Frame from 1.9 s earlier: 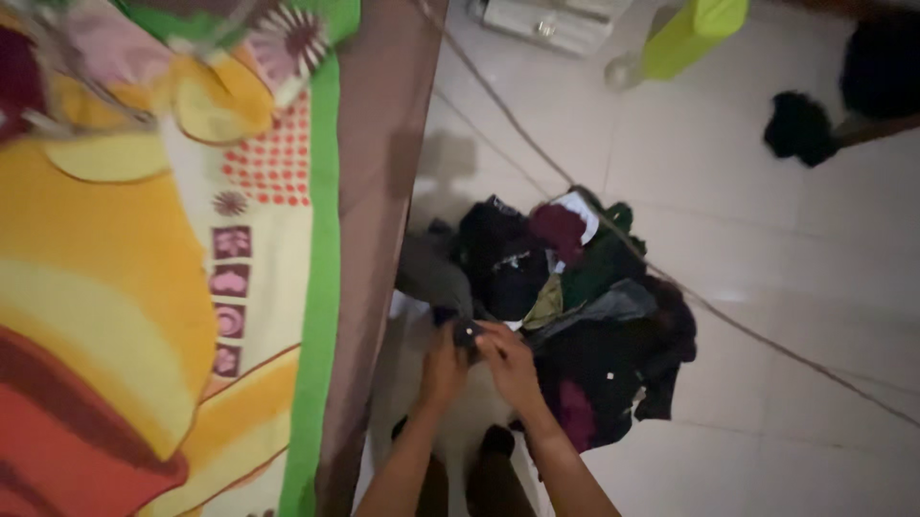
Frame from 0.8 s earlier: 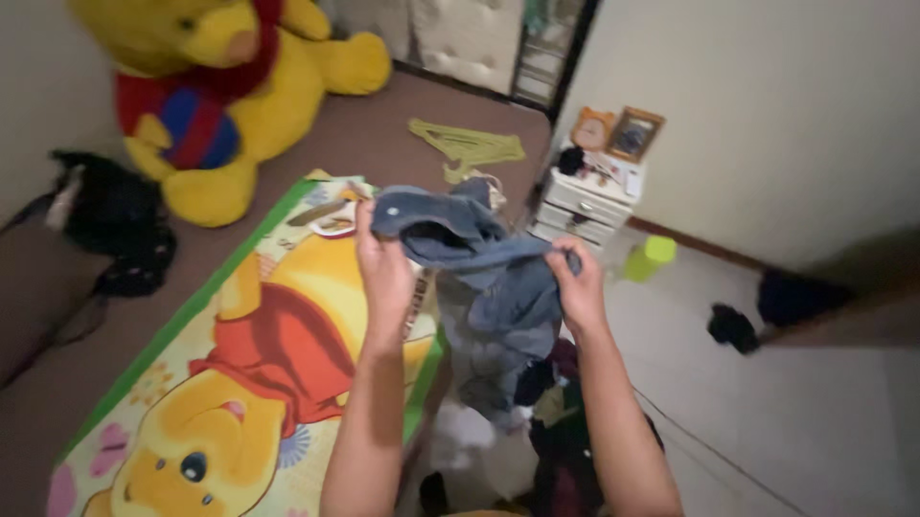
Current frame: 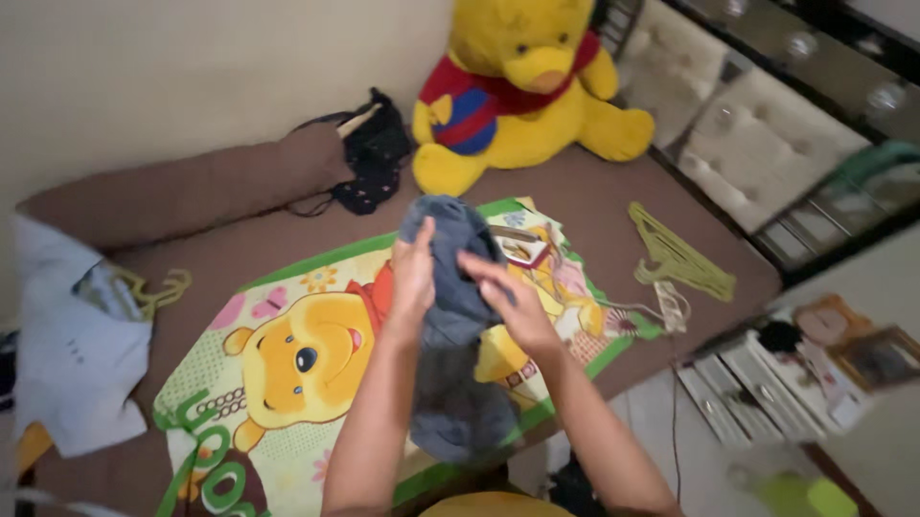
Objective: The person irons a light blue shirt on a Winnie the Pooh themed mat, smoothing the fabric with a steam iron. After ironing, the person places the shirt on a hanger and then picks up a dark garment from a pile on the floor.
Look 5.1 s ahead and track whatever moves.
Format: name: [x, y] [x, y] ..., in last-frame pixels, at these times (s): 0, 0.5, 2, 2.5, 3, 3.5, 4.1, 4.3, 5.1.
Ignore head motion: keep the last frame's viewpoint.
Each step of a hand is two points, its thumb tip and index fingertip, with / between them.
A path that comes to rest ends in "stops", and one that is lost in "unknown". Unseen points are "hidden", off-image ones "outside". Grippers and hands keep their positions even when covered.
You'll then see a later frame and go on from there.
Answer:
dark blue-grey button shirt: [453, 323] [444, 299] [427, 344] [435, 319] [440, 324] [460, 325] [442, 324] stops
light green plastic hanger: hidden hidden [460, 288] [463, 258] [447, 275] [450, 261] [470, 280] [462, 268] [468, 265]
left hand: [430, 218]/[437, 216] [381, 222]/[389, 216] [362, 283]/[388, 268] [398, 300]/[398, 315] [441, 285]/[426, 277] [411, 269]/[414, 271] [419, 294]/[427, 297] [391, 304]/[408, 309] [452, 317]/[444, 332]
right hand: [481, 287]/[466, 270] [476, 253]/[486, 222] [495, 292]/[485, 288] [481, 235]/[466, 242] [480, 218]/[460, 226] [466, 245]/[458, 235] [459, 305]/[455, 309] [463, 306]/[460, 313] [470, 312]/[469, 319]

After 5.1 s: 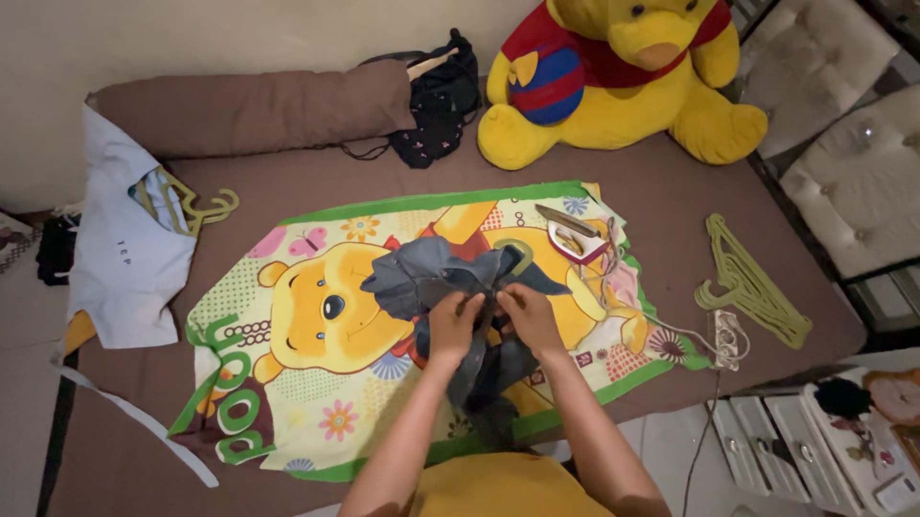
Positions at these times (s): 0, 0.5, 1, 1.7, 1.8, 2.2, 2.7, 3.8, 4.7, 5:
dark blue-grey button shirt: [467, 304] [470, 311] [467, 312] [468, 315] [467, 315] [466, 318] [464, 320] [472, 327] [487, 304] [493, 296]
light green plastic hanger: [513, 260] [513, 260] [513, 260] [513, 260] [513, 260] [513, 260] [513, 260] hidden [605, 231] [639, 287]
left hand: [482, 297]/[471, 310] [480, 299]/[469, 305] [477, 297]/[468, 307] [470, 301]/[462, 301] [470, 301]/[468, 304] [469, 305]/[461, 308] [467, 305]/[462, 309] [424, 279]/[423, 272] [516, 245]/[518, 249] [575, 260]/[573, 263]
right hand: [502, 295]/[500, 301] [497, 300]/[495, 308] [488, 304]/[485, 311] [484, 303]/[491, 309] [481, 308]/[487, 310] [482, 308]/[484, 313] [477, 318]/[486, 321] [514, 285]/[534, 257] [649, 302]/[639, 299] [697, 338]/[677, 329]

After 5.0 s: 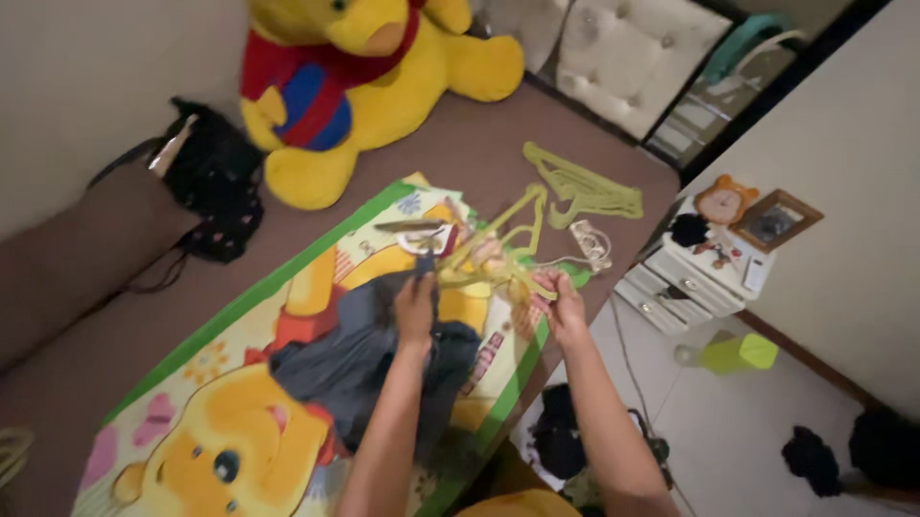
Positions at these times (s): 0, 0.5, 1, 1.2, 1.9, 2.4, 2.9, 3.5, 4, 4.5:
dark blue-grey button shirt: [374, 359] [382, 312] [404, 313] [406, 315] [405, 328] [373, 403] [327, 432] [298, 470] [319, 418] [325, 441]
light green plastic hanger: [500, 251] [512, 219] [545, 199] stops
left hand: [427, 276]/[428, 277] [440, 221]/[436, 223] [475, 238]/[477, 236] [475, 237]/[479, 238] [322, 300]/[245, 270] [315, 347]/[259, 313] [218, 344]/[242, 329] [201, 422]/[191, 403] [219, 432]/[224, 412] [254, 397]/[278, 377]
right hand: [565, 273]/[547, 273] [601, 220]/[579, 226] [568, 213]/[556, 212] [507, 242]/[507, 226] [369, 258]/[368, 246] [315, 331]/[321, 319] [292, 354]/[301, 338] [277, 411]/[295, 396] [284, 324]/[300, 332] [318, 355]/[317, 363]

